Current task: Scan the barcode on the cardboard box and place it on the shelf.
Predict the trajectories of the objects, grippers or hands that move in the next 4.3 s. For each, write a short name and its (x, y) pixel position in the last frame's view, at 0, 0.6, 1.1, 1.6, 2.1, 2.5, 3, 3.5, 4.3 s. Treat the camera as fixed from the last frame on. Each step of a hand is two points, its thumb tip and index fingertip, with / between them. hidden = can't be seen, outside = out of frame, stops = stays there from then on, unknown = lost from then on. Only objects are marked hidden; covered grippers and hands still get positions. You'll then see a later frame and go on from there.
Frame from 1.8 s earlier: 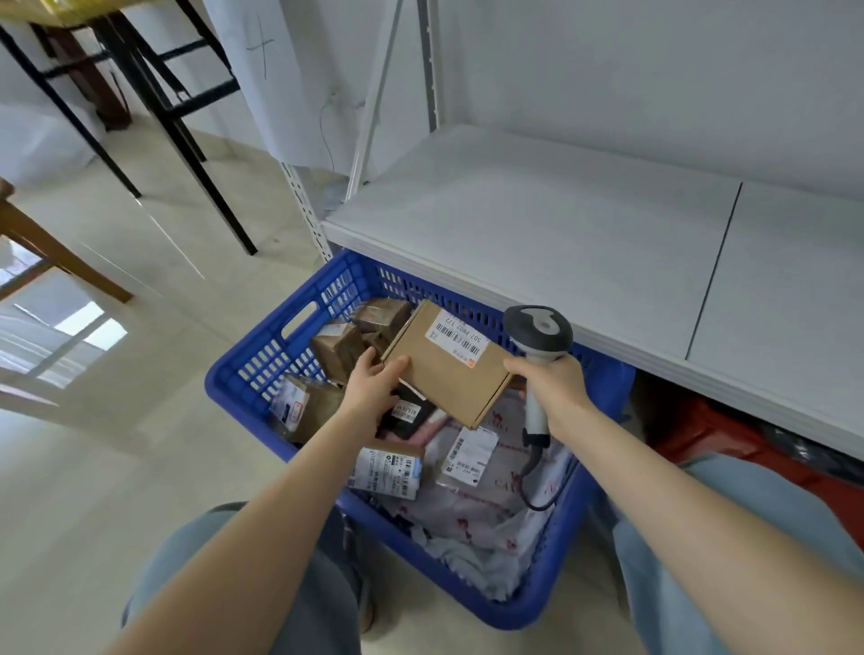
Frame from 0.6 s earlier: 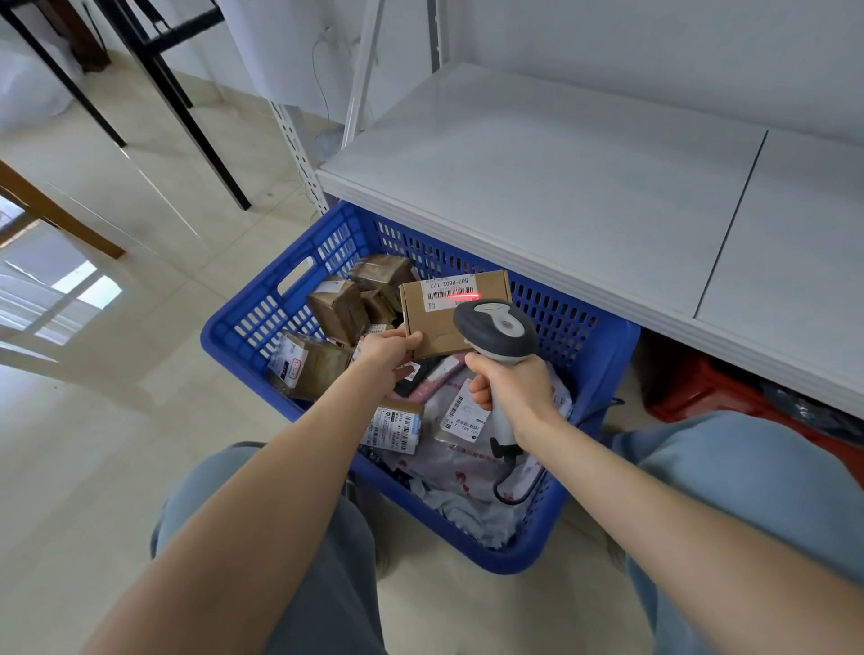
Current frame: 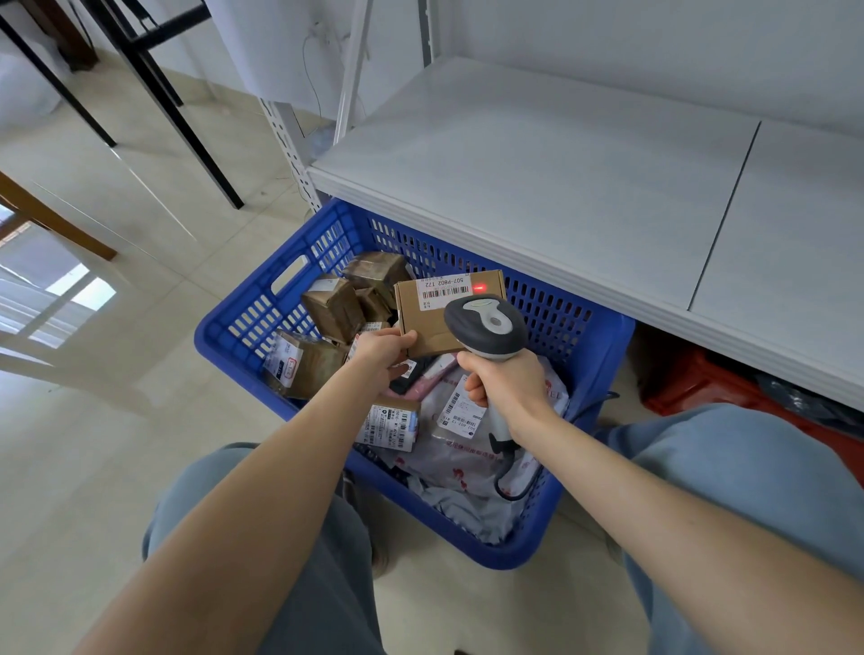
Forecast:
gray handheld barcode scanner: (491, 354) (491, 352) (548, 272) (606, 240) (644, 239) (592, 291) (469, 345) (436, 398) (545, 286)
flat cardboard box marked 6206: (448, 312) (449, 313) (429, 241) (528, 195) (557, 201) stops
cardboard box marked 7218: (387, 423) (387, 423) (387, 423) (387, 423) (387, 423) (387, 423) (387, 423) (387, 418) (455, 303)
left hand: (416, 338)/(407, 334) (419, 340)/(411, 335) (385, 264)/(377, 265) (487, 187)/(479, 192) (530, 199)/(515, 184) (481, 270)/(466, 253) (395, 364)/(388, 351) (384, 386)/(368, 391) (429, 295)/(415, 273)
right hand: (461, 358)/(462, 371) (461, 357)/(463, 368) (516, 256)/(518, 255) (579, 221)/(586, 225) (613, 217)/(610, 225) (556, 265)/(555, 281) (444, 328)/(448, 344) (404, 382)/(420, 397) (509, 274)/(508, 283)

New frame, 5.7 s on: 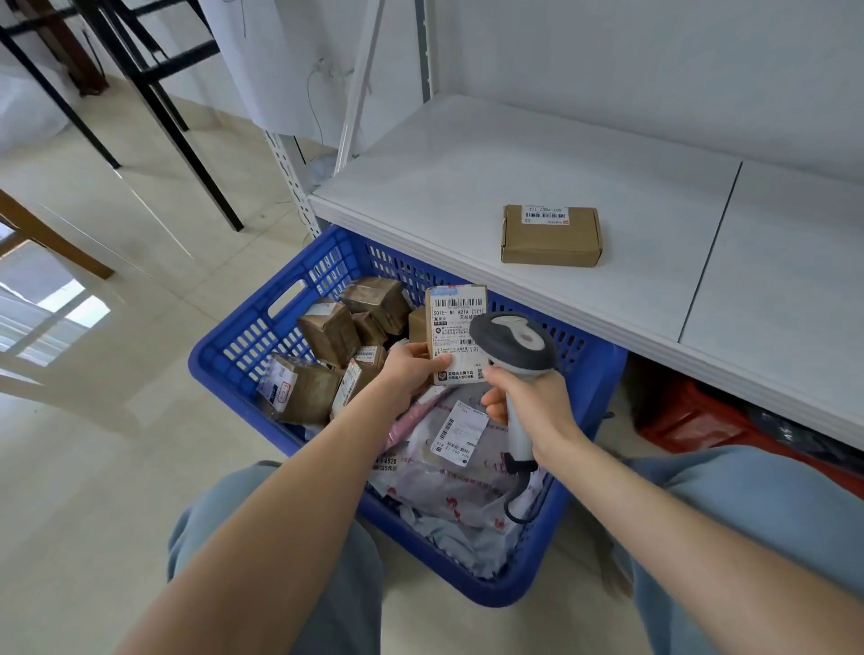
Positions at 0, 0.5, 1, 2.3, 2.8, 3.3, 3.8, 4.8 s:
gray handheld barcode scanner: (517, 373) (510, 387) (511, 387) (603, 264) (629, 237) (636, 242) (588, 239) (456, 365)
flat cardboard box marked 6206: (551, 235) (551, 235) (551, 235) (551, 235) (551, 235) (567, 243) (529, 249) (519, 249)
cardboard box marked 7218: (456, 332) (456, 338) (456, 341) (521, 224) (554, 207) (572, 205) (532, 207) (525, 211)
left hand: (452, 360)/(443, 353) (450, 367)/(440, 360) (451, 369)/(443, 366) (489, 212)/(490, 203) (523, 180)/(503, 176) (524, 176)/(500, 188) (490, 210)/(492, 222) (376, 379)/(351, 354)
right hand: (486, 370)/(486, 385) (479, 387)/(477, 404) (480, 385)/(476, 402) (571, 249)/(581, 251) (607, 217)/(611, 227) (610, 219)/(613, 229) (568, 217)/(561, 225) (429, 350)/(429, 361)

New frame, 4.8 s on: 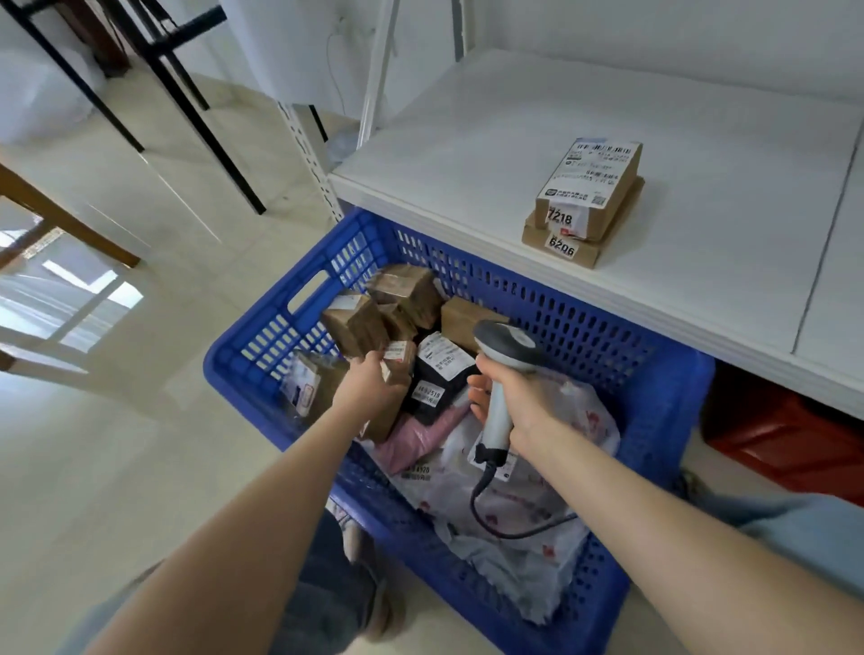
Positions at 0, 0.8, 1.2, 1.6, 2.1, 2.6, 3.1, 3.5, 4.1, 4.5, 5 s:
gray handheld barcode scanner: (502, 378) (515, 380) (596, 352) (628, 343) (579, 388) (576, 406) (570, 410) (568, 409) (571, 396) (662, 306) (838, 239)
cardboard box with red-cornered label: (385, 405) (441, 374) (515, 319) (521, 312) (512, 335) (503, 334) (504, 334) (504, 335) (505, 333) (544, 255) (737, 192)
left hand: (406, 387)/(378, 357) (451, 338)/(417, 311) (503, 310)/(500, 334) (502, 343)/(500, 328) (499, 364)/(482, 338) (494, 364)/(477, 342) (494, 367)/(477, 343) (496, 369)/(479, 344) (497, 364)/(479, 340) (520, 275)/(507, 260) (696, 204)/(682, 191)
right hand: (469, 360)/(470, 373) (480, 366)/(489, 369) (549, 339)/(557, 335) (584, 329)/(594, 325) (537, 382)/(536, 403) (530, 397)/(533, 423) (525, 403)/(531, 433) (525, 404)/(527, 429) (526, 386)/(527, 404) (614, 289)/(626, 279) (792, 213)/(805, 215)

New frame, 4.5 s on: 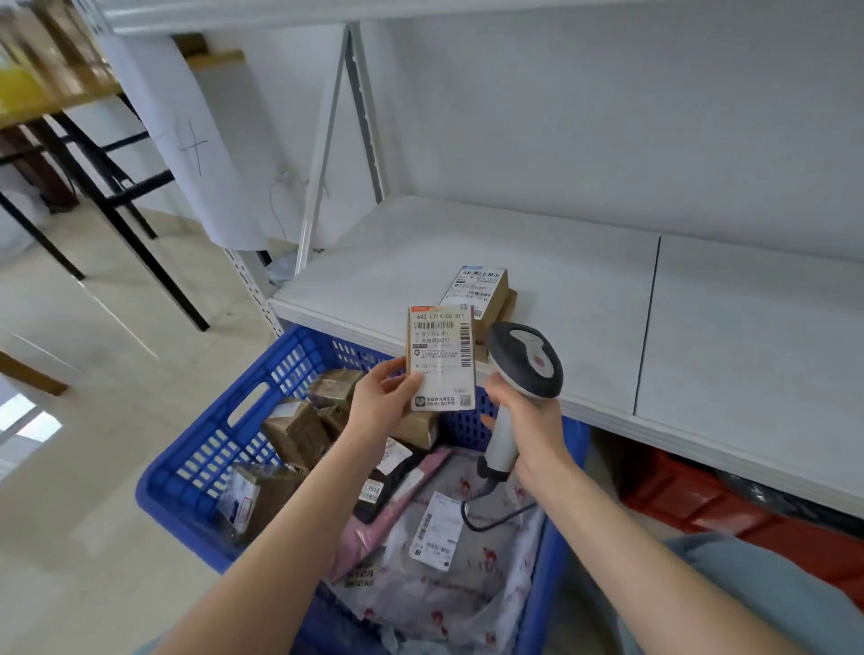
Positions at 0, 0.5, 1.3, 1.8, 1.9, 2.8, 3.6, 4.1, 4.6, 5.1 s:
gray handheld barcode scanner: (517, 390) (622, 333) (568, 367) (451, 452) (439, 452) (450, 464) (465, 443) (479, 454) (474, 529) (474, 549)
cardboard box with red-cornered label: (441, 357) (567, 301) (526, 344) stops
cardboard box with taped blue-cornered label: (416, 428) (416, 428) (416, 428) (416, 428) (416, 428) (406, 434) (397, 448) (416, 425) (416, 443) (418, 444)
left hand: (419, 376)/(411, 364) (538, 314)/(531, 304) (469, 394)/(466, 362) (390, 497)/(378, 469) (385, 493)/(377, 468) (391, 437)/(395, 422) (369, 464)/(403, 412) (396, 445)/(405, 447) (400, 483)/(403, 472) (404, 482)/(399, 468)
right hand: (482, 381)/(492, 372) (593, 318)/(600, 319) (537, 355)/(543, 356) (424, 442)/(428, 446) (416, 447)/(419, 451) (430, 460)/(432, 462) (433, 437)/(443, 437) (439, 447)/(454, 449) (443, 528)/(442, 542) (440, 550)/(439, 563)

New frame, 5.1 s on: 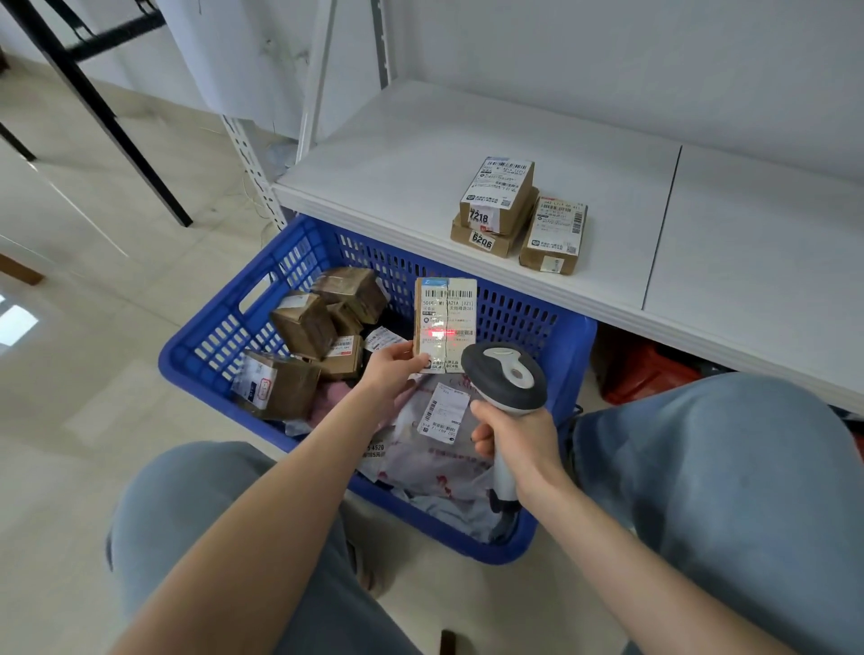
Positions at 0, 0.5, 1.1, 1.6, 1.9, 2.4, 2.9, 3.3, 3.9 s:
gray handheld barcode scanner: (505, 405) (502, 398) (600, 237) (608, 231) (620, 228) (644, 216) (647, 188) (635, 193) (606, 202)
flat cardboard box marked 6206: (491, 232) (491, 232) (491, 232) (491, 232) (491, 232) (491, 232) (491, 232) (491, 232) (521, 207)
cardboard box marked 7218: (497, 193) (497, 193) (497, 193) (497, 193) (497, 193) (497, 193) (497, 193) (497, 193) (503, 176)
cardboard box with red-cornered label: (553, 235) (553, 235) (553, 235) (553, 235) (553, 235) (586, 205) (586, 162) (572, 168) (572, 168)
cardboard box with taped blue-cornered label: (445, 324) (443, 321) (543, 188) (566, 198) (564, 194) (575, 166) (579, 126) stops
left hand: (428, 360)/(421, 350) (427, 356)/(419, 349) (518, 207)/(507, 210) (534, 223)/(535, 209) (530, 248)/(560, 191) (554, 231)/(588, 172) (568, 183)/(592, 131) (564, 190)/(570, 135) (498, 228)/(523, 176)
right hand: (474, 406)/(473, 416) (471, 400)/(472, 414) (568, 227)/(575, 221) (581, 220)/(588, 217) (592, 212)/(598, 210) (620, 200)/(621, 198) (623, 174)/(625, 169) (611, 178)/(612, 176) (580, 187)/(580, 184)

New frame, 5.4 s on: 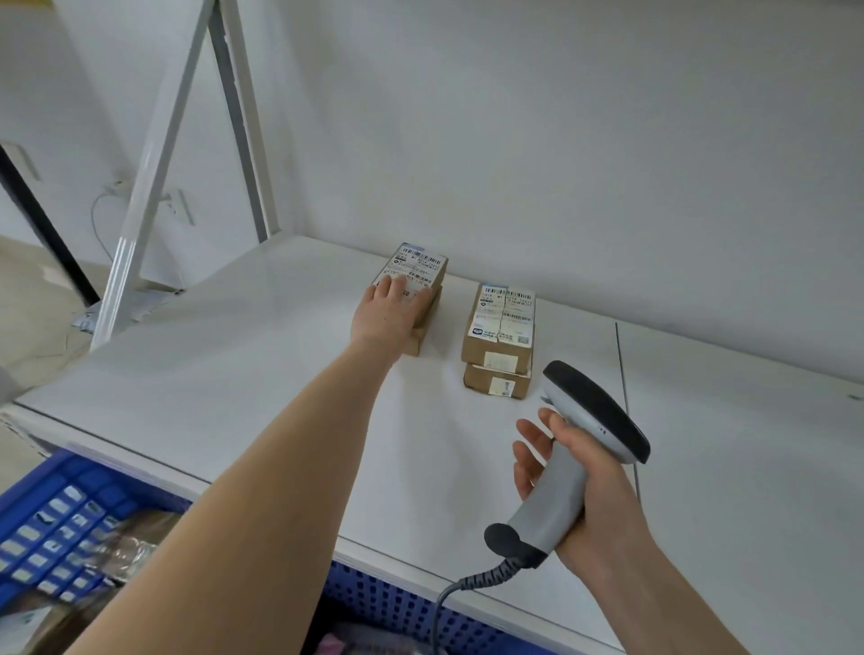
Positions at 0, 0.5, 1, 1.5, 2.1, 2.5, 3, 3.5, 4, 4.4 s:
gray handheld barcode scanner: (572, 455) (623, 455) (619, 458) (597, 458) (560, 474) (500, 654) outside outside outside outside
flat cardboard box marked 6206: (417, 328) (391, 330) stops
cardboard box with red-cornered label: (497, 375) (474, 369) (485, 318) (480, 330) (466, 327) stops
cardboard box with taped blue-cornered label: (499, 327) (499, 321) (464, 291) (465, 286) (465, 292) (465, 292) (465, 292) hidden hidden hidden
brown box wrapped in glossy tape: (131, 547) (131, 547) (131, 547) (131, 547) (131, 547) (131, 547) (131, 547) (152, 571) (179, 578) (206, 571)
left hand: (400, 325)/(428, 278) (521, 399)/(562, 361) (475, 353)/(512, 322) (461, 366)/(477, 290) (411, 406)/(435, 309) (326, 554)/(358, 418) outside (155, 612)/(141, 554) (204, 620)/(217, 583) (171, 559)/(145, 544)
right hand: (540, 417)/(529, 413) (591, 411)/(579, 406) (587, 413)/(574, 407) (565, 416)/(555, 414) (515, 436)/(508, 432) (434, 624)/(426, 615) outside outside outside outside

